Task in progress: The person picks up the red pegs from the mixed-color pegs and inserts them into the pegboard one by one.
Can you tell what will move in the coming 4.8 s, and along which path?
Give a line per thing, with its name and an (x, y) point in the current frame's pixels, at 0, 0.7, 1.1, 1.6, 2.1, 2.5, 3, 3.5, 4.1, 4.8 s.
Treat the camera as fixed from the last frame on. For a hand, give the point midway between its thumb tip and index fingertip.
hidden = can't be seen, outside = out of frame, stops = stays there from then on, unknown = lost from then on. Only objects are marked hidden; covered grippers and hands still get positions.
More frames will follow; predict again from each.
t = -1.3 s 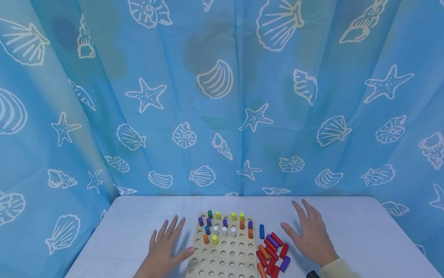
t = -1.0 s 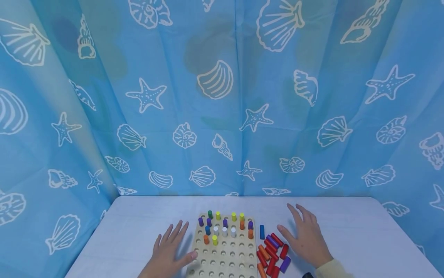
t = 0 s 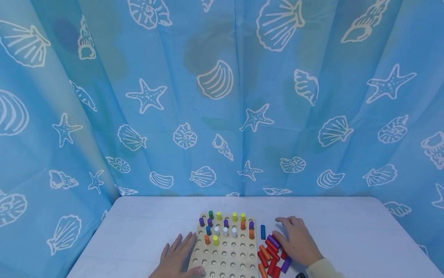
red wooden peg: (275, 238) (275, 238) (277, 234) (276, 234) (276, 231) (273, 226) (268, 227) (261, 228) (249, 233) (237, 237)
right hand: (275, 223) (275, 229) (274, 232) (273, 232) (274, 227) (272, 223) (267, 224) (260, 226) (250, 229) (238, 235)

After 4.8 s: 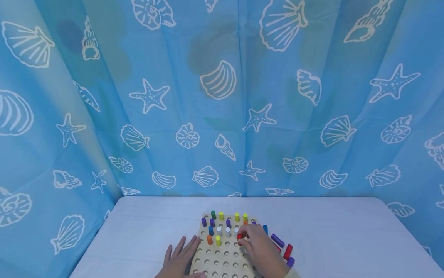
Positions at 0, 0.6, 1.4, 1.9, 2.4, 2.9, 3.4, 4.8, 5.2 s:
red wooden peg: (240, 237) (231, 242) (220, 245) (213, 247) (206, 248) (202, 248) stops
right hand: (240, 235) (232, 238) (220, 241) (214, 241) (208, 243) (204, 243) (202, 242) (203, 242) (209, 240)

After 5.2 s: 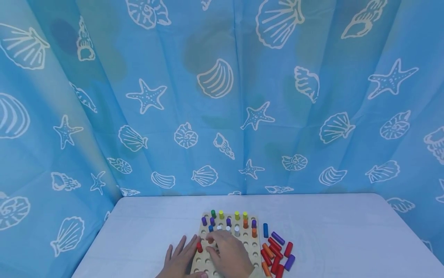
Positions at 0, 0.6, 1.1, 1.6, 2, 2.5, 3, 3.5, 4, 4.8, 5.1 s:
right hand: (209, 239) (222, 236) (236, 234) (249, 232) (256, 232) (265, 235) (275, 235) (284, 235) (289, 235) (286, 242) (285, 244)

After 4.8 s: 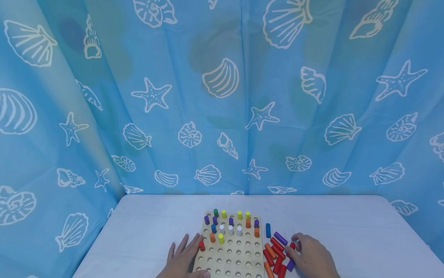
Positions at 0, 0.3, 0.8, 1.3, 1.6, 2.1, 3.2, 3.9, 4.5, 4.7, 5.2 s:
red wooden peg: (292, 248) (293, 247) (292, 247) (291, 246) (291, 243) (290, 241) (278, 236) (269, 236) (260, 237) (256, 239) (248, 240)
right hand: (288, 243) (288, 245) (290, 244) (292, 243) (291, 240) (290, 238) (278, 233) (269, 233) (260, 233) (257, 234) (248, 237)

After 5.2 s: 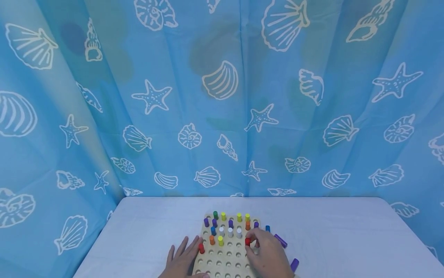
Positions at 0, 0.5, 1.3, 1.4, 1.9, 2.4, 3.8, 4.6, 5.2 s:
red wooden peg: (248, 242) (241, 244) (228, 246) (227, 246) (222, 246) (217, 247) (213, 248) stops
right hand: (248, 239) (240, 239) (229, 241) (227, 242) (222, 240) (218, 242) (215, 243) stops

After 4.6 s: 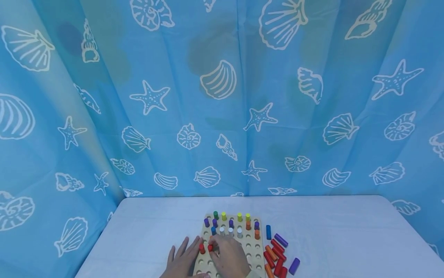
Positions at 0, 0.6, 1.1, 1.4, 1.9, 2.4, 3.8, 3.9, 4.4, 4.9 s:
right hand: (213, 244) (213, 243) (217, 240) (220, 237) (228, 236) (239, 234) (267, 228) (268, 228) (271, 229) (272, 231)

